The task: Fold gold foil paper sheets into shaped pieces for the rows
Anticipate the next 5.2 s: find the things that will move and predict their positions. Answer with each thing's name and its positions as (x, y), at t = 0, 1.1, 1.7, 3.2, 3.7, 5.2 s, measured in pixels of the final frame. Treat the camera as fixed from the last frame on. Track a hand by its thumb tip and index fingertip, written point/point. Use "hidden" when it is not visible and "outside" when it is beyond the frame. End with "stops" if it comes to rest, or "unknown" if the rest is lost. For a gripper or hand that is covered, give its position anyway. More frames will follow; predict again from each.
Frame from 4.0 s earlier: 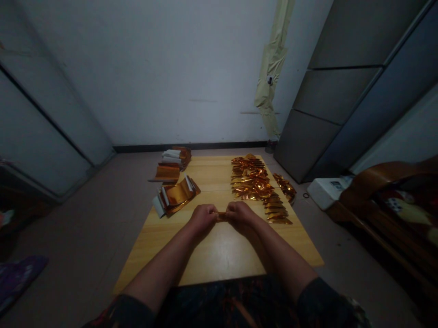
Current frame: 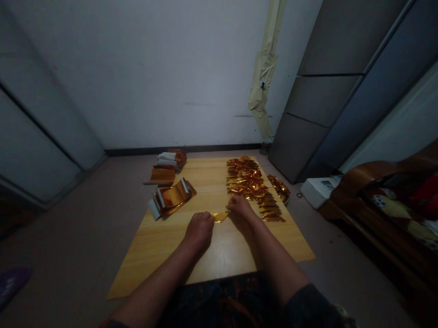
right hand: (229, 208)/(229, 207) (227, 217)/(230, 210) (225, 219)/(222, 217) (215, 219)/(210, 222) (213, 223)/(215, 228) unknown

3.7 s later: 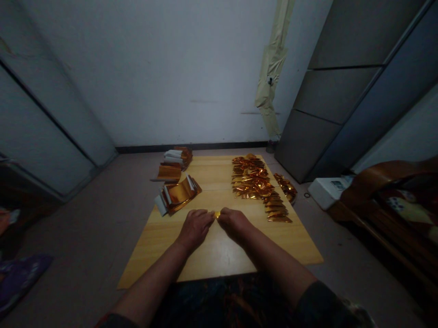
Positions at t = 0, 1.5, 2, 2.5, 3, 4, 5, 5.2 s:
folded gold foil piece: (216, 215) (223, 210) (224, 210) (223, 208) (224, 212) (218, 210) (221, 213) (221, 213)
left hand: (211, 221)/(216, 217) (219, 214)/(216, 217) (223, 217)/(221, 213) (220, 214)/(221, 207) (219, 214)/(224, 211) (220, 212)/(216, 212) (219, 212)/(219, 218) (220, 213)/(218, 216)

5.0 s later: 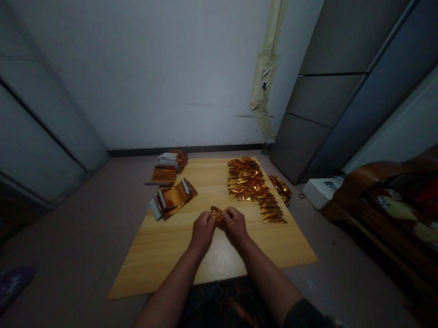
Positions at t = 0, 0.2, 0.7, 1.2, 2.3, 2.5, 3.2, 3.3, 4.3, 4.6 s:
folded gold foil piece: (217, 216) (217, 216) (212, 212) (244, 182) hidden hidden hidden hidden hidden hidden
gold foil sheet with white back: (174, 195) (174, 195) (174, 195) (174, 195) (173, 193) (174, 193) (175, 193) (175, 192) (173, 191) (180, 189)
left hand: (215, 215)/(215, 222) (216, 216)/(214, 219) (211, 211)/(211, 217) (215, 216)/(215, 219) (187, 204)/(188, 198) (188, 204)/(189, 199) (195, 196)/(186, 193) (193, 194)/(186, 194) (183, 196)/(185, 199) (187, 196)/(187, 195)
right hand: (224, 213)/(223, 218) (224, 213)/(223, 218) (220, 215)/(223, 212) (250, 186)/(250, 185) (228, 216)/(228, 218) stops

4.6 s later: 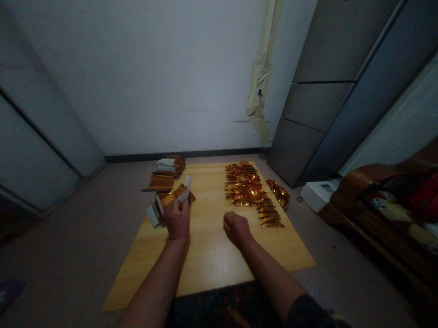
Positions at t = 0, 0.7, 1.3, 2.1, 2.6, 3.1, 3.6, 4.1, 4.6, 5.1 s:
gold foil sheet with white back: (178, 195) (215, 216) (216, 215) (216, 226) (215, 233) (212, 228) (209, 227) stops
left hand: (185, 202)/(185, 201) (206, 230)/(210, 223) (206, 222)/(208, 203) (204, 228)/(210, 219) (205, 240)/(215, 232) (205, 245)/(213, 230) (203, 232)/(202, 216) (205, 228)/(205, 216) (209, 231)/(208, 225) (209, 231)/(208, 224)
right hand: (227, 221)/(226, 223) (234, 226)/(225, 212) (211, 223)/(212, 218) (216, 229)/(215, 233) (229, 250)/(229, 250) (223, 225)/(220, 232) (217, 219)/(218, 223) (220, 216)/(221, 218) stops

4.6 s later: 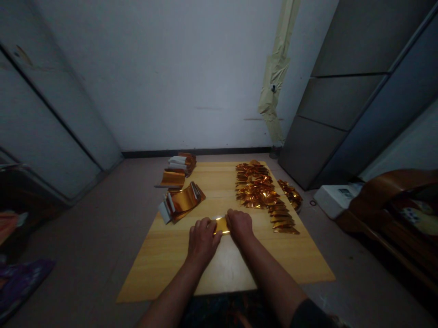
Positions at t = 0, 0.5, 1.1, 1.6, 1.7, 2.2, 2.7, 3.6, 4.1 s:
left hand: (218, 231)/(217, 224) (218, 231)/(217, 223) (218, 231)/(216, 221) (218, 228)/(217, 224) (217, 229)/(218, 223) (216, 230)/(216, 220) (216, 230)/(216, 220) (217, 234)/(216, 220) (215, 220)/(216, 221)
right hand: (227, 214)/(230, 217) (231, 216)/(231, 218) (232, 216)/(231, 217) (230, 215)/(230, 214) (231, 215)/(231, 214) (228, 227)/(227, 228) (230, 230)/(228, 231) (233, 235)/(232, 230) (234, 219)/(233, 224)

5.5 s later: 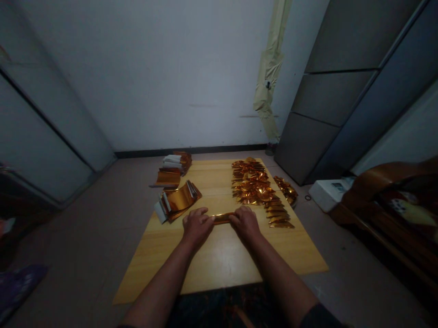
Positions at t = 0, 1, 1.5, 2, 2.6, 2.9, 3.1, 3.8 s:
right hand: (231, 215)/(233, 220) (230, 213)/(233, 217) (230, 214)/(233, 216) (229, 214)/(227, 216) (222, 220)/(226, 216) (233, 221)/(229, 218) (236, 220)/(230, 217) (238, 221)/(232, 217)

